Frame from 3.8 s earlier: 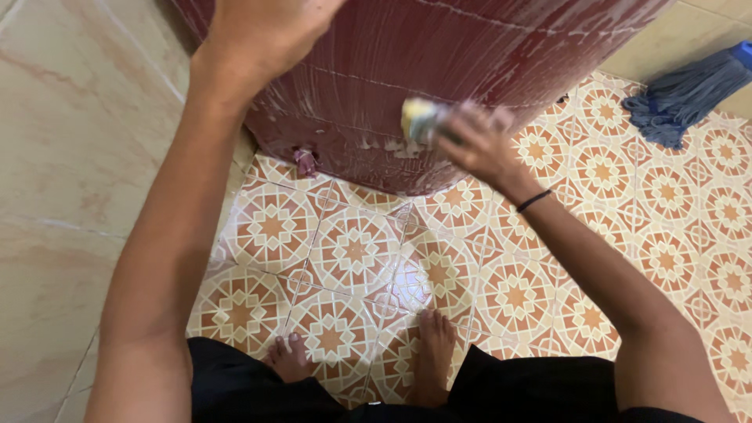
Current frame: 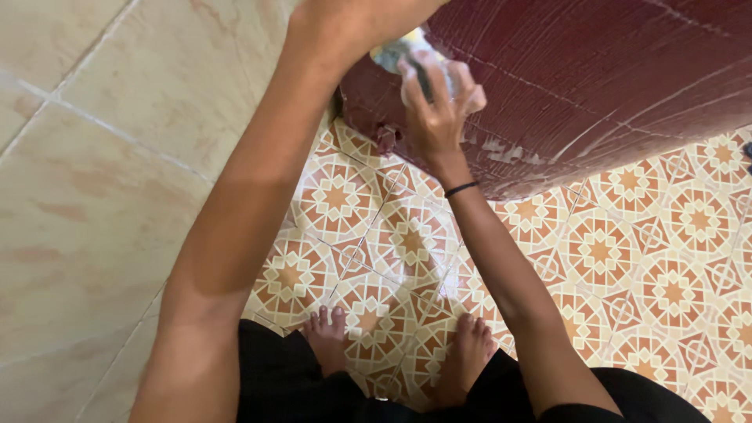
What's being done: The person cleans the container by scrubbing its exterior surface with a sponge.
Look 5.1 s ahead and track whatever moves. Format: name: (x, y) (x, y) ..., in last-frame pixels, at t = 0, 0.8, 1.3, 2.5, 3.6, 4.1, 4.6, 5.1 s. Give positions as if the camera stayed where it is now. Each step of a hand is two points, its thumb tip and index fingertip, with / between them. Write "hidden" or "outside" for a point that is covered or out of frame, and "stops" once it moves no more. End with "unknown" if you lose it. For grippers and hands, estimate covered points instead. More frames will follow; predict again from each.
yellow and green sponge: (405, 54) (383, 107) (382, 140) (469, 155) (434, 145) (442, 140) (480, 169) (469, 183)
right hand: (412, 80)/(406, 74) (387, 185)/(384, 170) (421, 214)/(420, 208) (434, 231)/(437, 224) (440, 236)/(444, 231) (441, 240)/(444, 238) (439, 237)/(441, 226) (454, 241)/(457, 238)

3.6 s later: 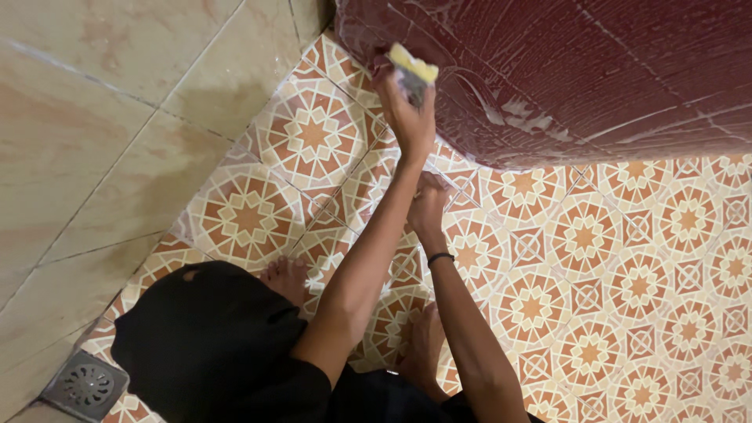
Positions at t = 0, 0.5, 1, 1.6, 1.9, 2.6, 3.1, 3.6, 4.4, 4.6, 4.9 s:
yellow and green sponge: (412, 72) (422, 66) (464, 114) (448, 128) (447, 125) (513, 161) (497, 163) (484, 164) (473, 136) (519, 124) (485, 133)
left hand: (429, 87)/(405, 70) (439, 83)/(420, 72) (462, 121)/(451, 106) (447, 127)/(435, 115) (443, 127)/(432, 110) (502, 167)/(493, 150) (487, 167)/(477, 158) (469, 155)/(459, 149) (462, 121)/(450, 117) (499, 118)/(491, 114) (475, 124)/(463, 123)
right hand: (402, 187)/(408, 182) (405, 190)/(409, 189) (402, 188)/(407, 176) (418, 195)/(422, 192) (441, 191)/(443, 193) (482, 219)/(486, 211) (494, 202)/(508, 191) (487, 180)/(498, 174) (479, 153)/(493, 146) (516, 157)/(538, 149) (491, 153)/(494, 149)

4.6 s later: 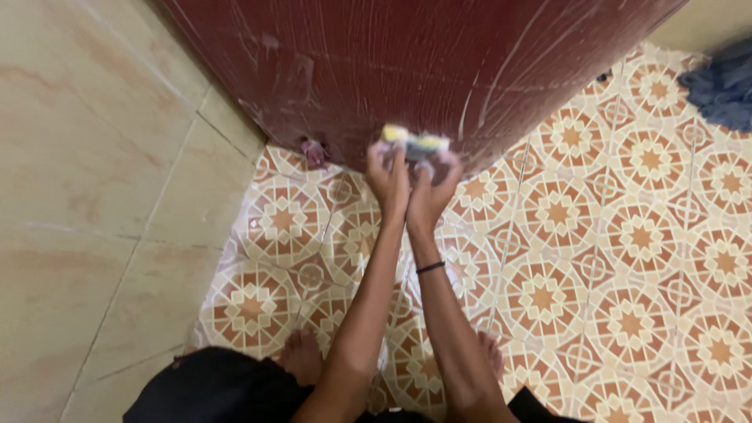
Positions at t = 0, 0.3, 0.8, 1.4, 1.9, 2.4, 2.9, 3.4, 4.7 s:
yellow and green sponge: (415, 143) (405, 161) (399, 128) (413, 159) (408, 133) (424, 129) (436, 165) (473, 135) (447, 184)
left hand: (399, 146)/(395, 146) (394, 159)/(387, 162) (384, 142)/(381, 139) (407, 163)/(399, 159) (398, 149)/(393, 140) (420, 148)/(413, 135) (430, 168)/(428, 168) (464, 153)/(461, 145) (441, 198)/(435, 186)
right hand: (424, 167)/(436, 153) (416, 174)/(418, 170) (405, 161)/(411, 145) (421, 179)/(428, 167) (416, 166)/(424, 147) (430, 161)/(435, 144) (438, 177)/(448, 168) (481, 152)/(487, 143) (444, 193)/(450, 190)

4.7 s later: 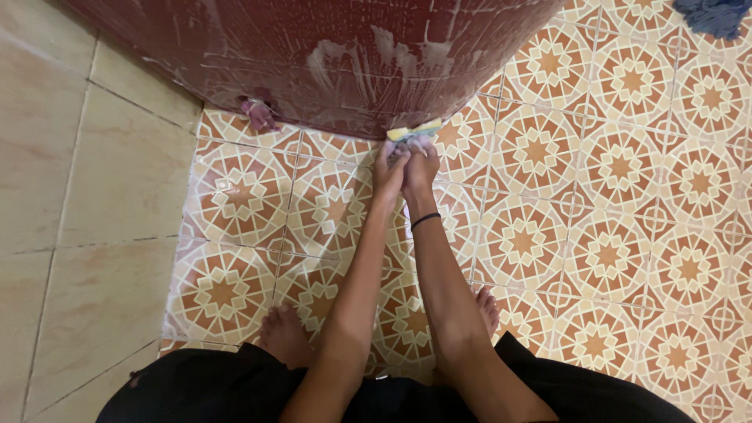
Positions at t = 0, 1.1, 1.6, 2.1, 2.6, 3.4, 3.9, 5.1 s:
yellow and green sponge: (415, 133) (473, 97) (474, 95) (443, 111) (426, 131) (458, 108) (459, 103) (512, 57)
left hand: (409, 151)/(401, 137) (382, 144)/(370, 136) (371, 146)/(361, 139) (370, 149)/(362, 142) (374, 149)/(365, 143) (372, 148)/(366, 142) (371, 148)/(367, 142) (366, 145)/(360, 136)
right hand: (413, 144)/(419, 138) (467, 102)/(486, 94) (466, 100)/(485, 94) (443, 112)/(462, 106) (427, 126)/(439, 122) (463, 103)/(475, 98) (459, 104)/(474, 99) (493, 66)/(534, 48)

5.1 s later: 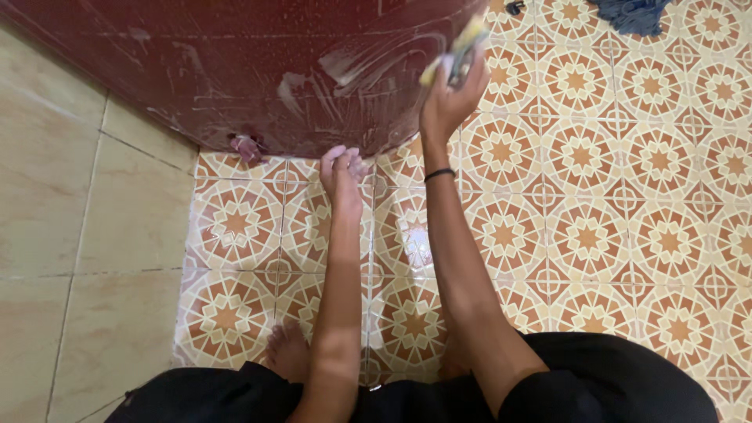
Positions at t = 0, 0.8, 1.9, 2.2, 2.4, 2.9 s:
yellow and green sponge: (456, 56) (398, 26) outside outside outside outside
left hand: (348, 154)/(343, 148) (349, 100)/(336, 83) (357, 167)/(347, 132) (390, 152)/(381, 120) (396, 150)/(388, 113) (378, 161)/(368, 121)
right hand: (442, 67)/(473, 46) (384, 47)/(398, 20) outside outside outside outside

